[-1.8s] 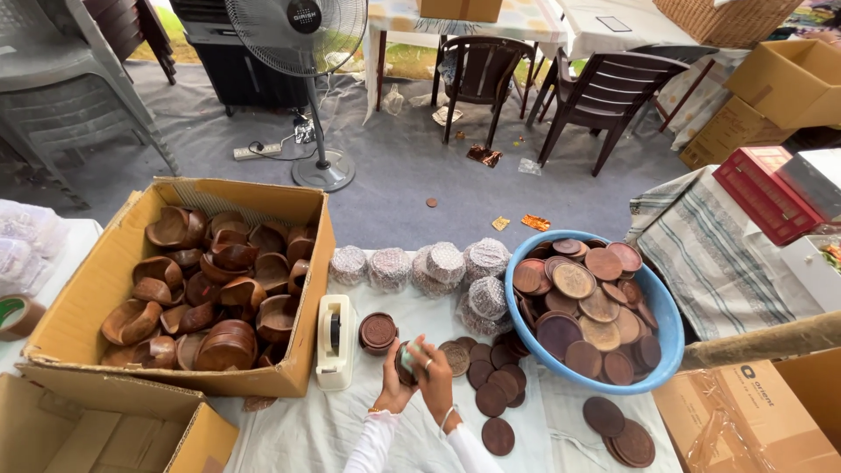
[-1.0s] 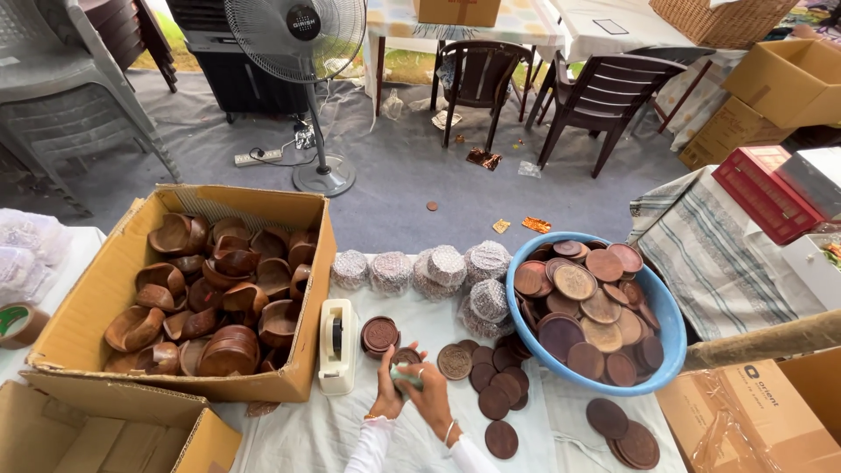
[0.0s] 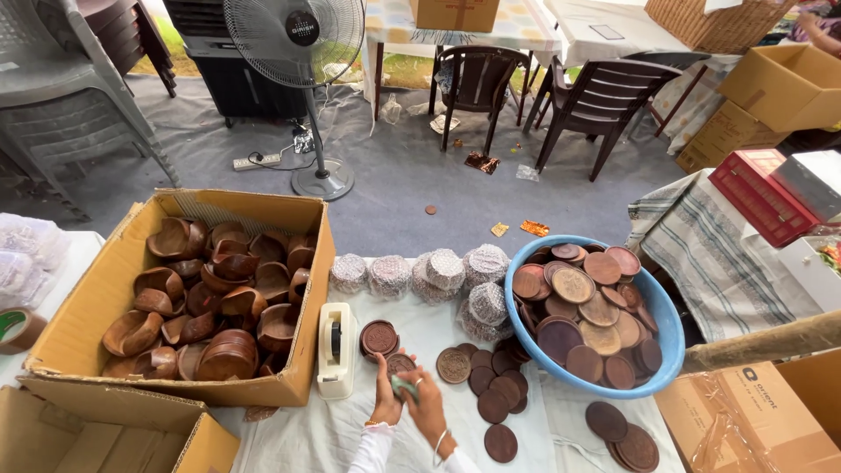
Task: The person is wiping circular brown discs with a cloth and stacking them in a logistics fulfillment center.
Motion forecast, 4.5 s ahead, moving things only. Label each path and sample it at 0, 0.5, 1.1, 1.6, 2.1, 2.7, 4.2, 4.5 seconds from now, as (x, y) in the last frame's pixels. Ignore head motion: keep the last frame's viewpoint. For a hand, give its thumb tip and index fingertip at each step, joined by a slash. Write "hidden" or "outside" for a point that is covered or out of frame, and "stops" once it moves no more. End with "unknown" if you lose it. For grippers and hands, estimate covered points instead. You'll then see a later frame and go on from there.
round brown wooden disc: (401, 373) (395, 372) (398, 373) (407, 354) (406, 355) (400, 367) (402, 369) (409, 376)
small green cloth: (403, 385) (399, 388) (415, 371) (411, 360) (407, 369) (395, 377) (407, 395) (421, 373)
left hand: (375, 353)/(402, 349) (370, 355)/(396, 353) (377, 354)/(398, 353) (385, 340)/(407, 333) (381, 345)/(407, 333) (376, 353)/(407, 349) (377, 359)/(402, 345) (384, 359)/(411, 349)
right hand: (401, 387)/(403, 371) (395, 393)/(395, 377) (407, 380)/(408, 364) (414, 375)/(404, 350) (410, 382)/(401, 363) (398, 377)/(395, 359) (407, 391)/(411, 379) (416, 375)/(420, 365)

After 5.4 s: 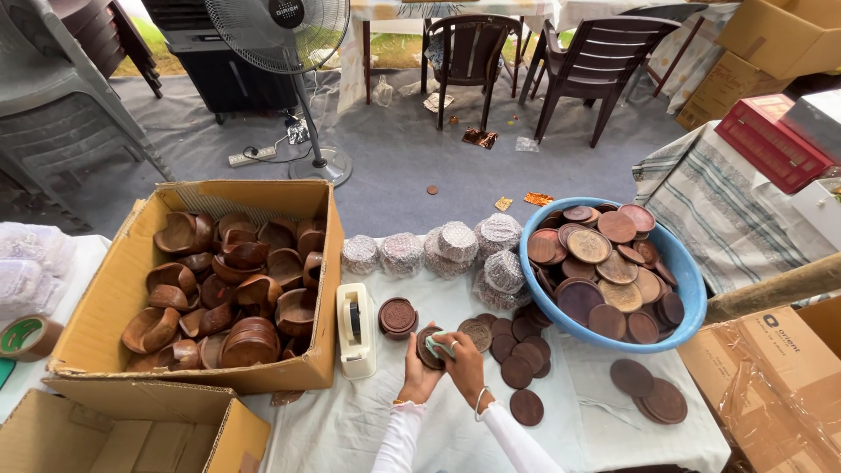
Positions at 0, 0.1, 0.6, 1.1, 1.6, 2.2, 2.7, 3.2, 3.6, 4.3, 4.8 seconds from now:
left hand: (409, 332)/(432, 322) (406, 331)/(429, 320) (406, 330)/(429, 320) (403, 324)/(426, 314) (405, 328)/(427, 319) (408, 329)/(430, 319) (407, 332)/(430, 322) (405, 330)/(430, 324) (403, 334)/(425, 325) (410, 340)/(419, 333) (438, 361)/(425, 333)
right hand: (434, 353)/(433, 341) (432, 354)/(432, 342) (429, 360)/(428, 348) (431, 358)/(430, 345) (427, 355)/(427, 344) (430, 344)/(430, 332) (433, 354)/(427, 333) (436, 339)/(433, 319) (439, 341)/(434, 319) (429, 351)/(423, 331) (433, 348)/(426, 332)

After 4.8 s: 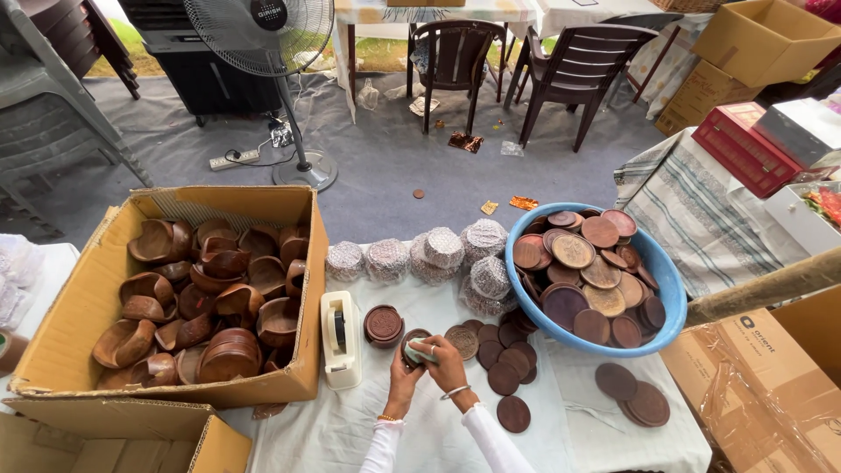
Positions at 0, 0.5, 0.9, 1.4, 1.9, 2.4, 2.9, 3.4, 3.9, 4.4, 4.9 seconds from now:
small green cloth: (418, 351) (420, 343) (430, 334) (430, 339) (417, 362) (410, 344) stops
left hand: (429, 363)/(417, 335) (426, 362)/(415, 334) (421, 357)/(412, 331) (412, 347)/(408, 331) (403, 345)/(399, 332) (391, 342)/(402, 334) (394, 341)/(401, 329) (389, 339)/(396, 327) (390, 337)/(395, 325) (387, 335)/(395, 323) (392, 340)/(401, 329)
right hand: (425, 349)/(418, 334) (422, 347)/(415, 335) (430, 341)/(423, 326) (428, 346)/(427, 330) (418, 358)/(416, 344) (411, 359)/(402, 342) (415, 355)/(406, 337) (414, 360)/(405, 342) stops

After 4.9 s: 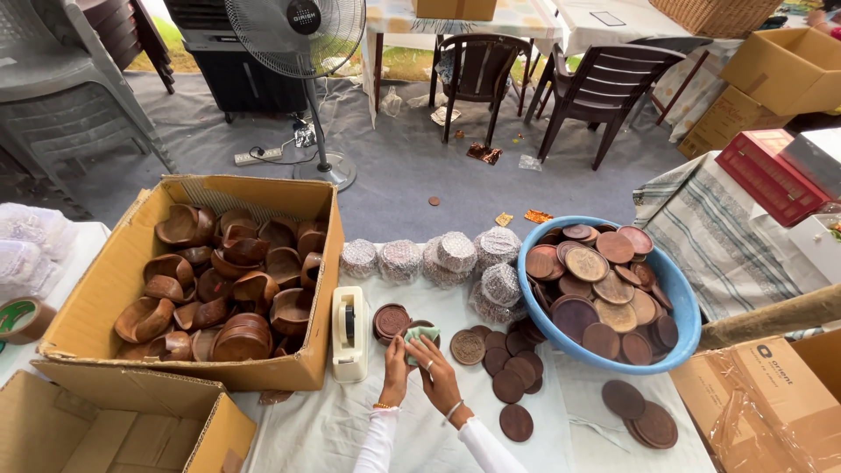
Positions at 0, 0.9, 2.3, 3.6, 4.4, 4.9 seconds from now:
round brown wooden disc: (419, 338) (423, 352) (423, 353) (420, 357) stops
small green cloth: (420, 338) (423, 346) (429, 341) (424, 348) (421, 355) (417, 354)
left hand: (399, 337)/(408, 327) (431, 365)/(426, 336) (426, 363)/(423, 337) (424, 362)/(421, 350) (423, 367)/(423, 355) (418, 367)/(418, 352)
right hand: (422, 362)/(409, 342) (428, 350)/(418, 330) (430, 344)/(424, 326) (427, 352)/(423, 331) (423, 361)/(413, 345) (420, 365)/(409, 345)

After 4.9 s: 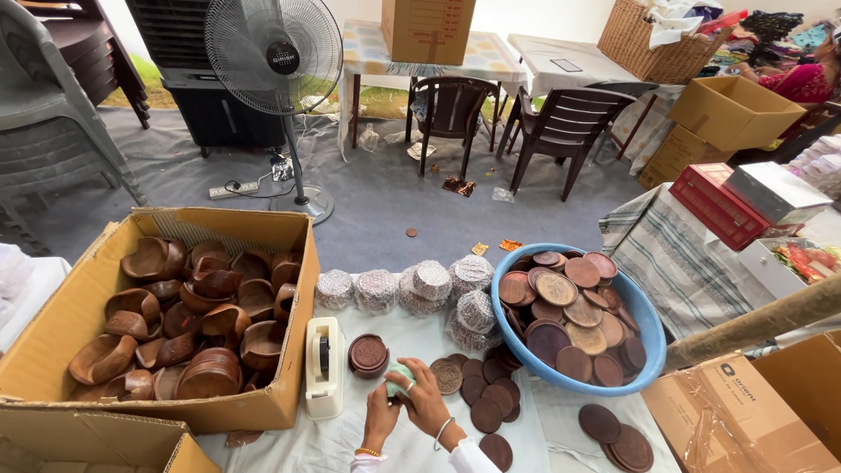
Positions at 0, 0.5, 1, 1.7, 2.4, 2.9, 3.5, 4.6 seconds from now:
round brown wooden disc: (397, 389) (401, 394) (397, 392) (401, 391) (406, 371) (403, 370) (395, 380) (386, 387)
small green cloth: (398, 380) (404, 383) (396, 381) (404, 383) (416, 358) (418, 367) (403, 368) (388, 387)
left hand: (399, 395)/(399, 380) (407, 401)/(403, 388) (404, 397)/(401, 384) (405, 397)/(403, 384) (401, 361)/(407, 359) (398, 363)/(398, 355) (375, 368)/(408, 357) (376, 367)/(408, 361)
right hand: (401, 391)/(390, 371) (406, 393)/(398, 372) (403, 391)/(394, 368) (402, 387)/(396, 366) (416, 348)/(414, 334) (418, 360)/(419, 345) (404, 361)/(404, 344) (387, 390)/(387, 361)

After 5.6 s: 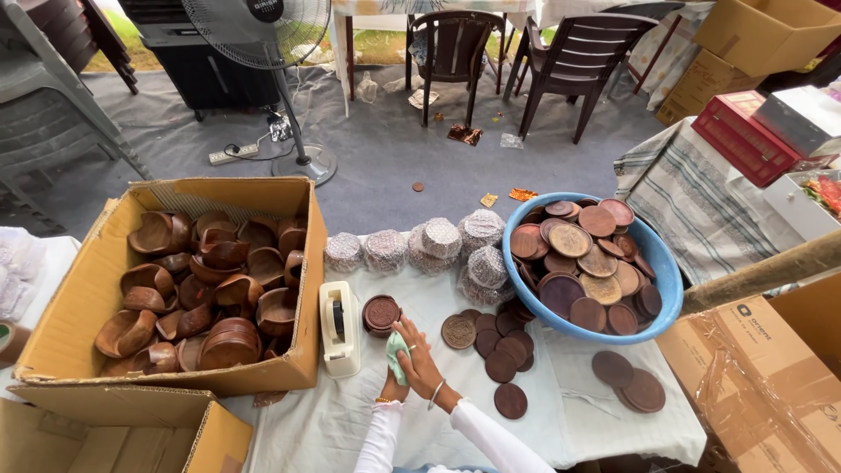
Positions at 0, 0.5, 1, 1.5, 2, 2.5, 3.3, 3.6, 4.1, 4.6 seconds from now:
round brown wooden disc: (397, 355) (396, 349) (401, 340) (412, 349) (409, 347) (409, 340) (416, 341) (427, 358) (421, 349) (410, 326)
small green cloth: (397, 355) (402, 353) (409, 348) (418, 340) (417, 340) (418, 355) (421, 355) (433, 349) (436, 336) (417, 339)
left hand: (400, 346)/(408, 328) (379, 328)/(404, 319) (377, 330)/(400, 328) (393, 327)/(410, 331) (399, 332)/(409, 330) (402, 331)/(404, 330) (409, 337)/(411, 332) (418, 346)/(427, 344) (417, 338)/(425, 336) (396, 316)/(405, 313)
right hand: (400, 345)/(397, 318) (405, 348)/(404, 320) (409, 352)/(423, 324) (417, 332)/(408, 320) (417, 328)/(422, 316) (421, 347)/(431, 331) (422, 348)/(436, 323) (434, 333)/(434, 319) (432, 329)/(440, 310) (414, 341)/(421, 315)

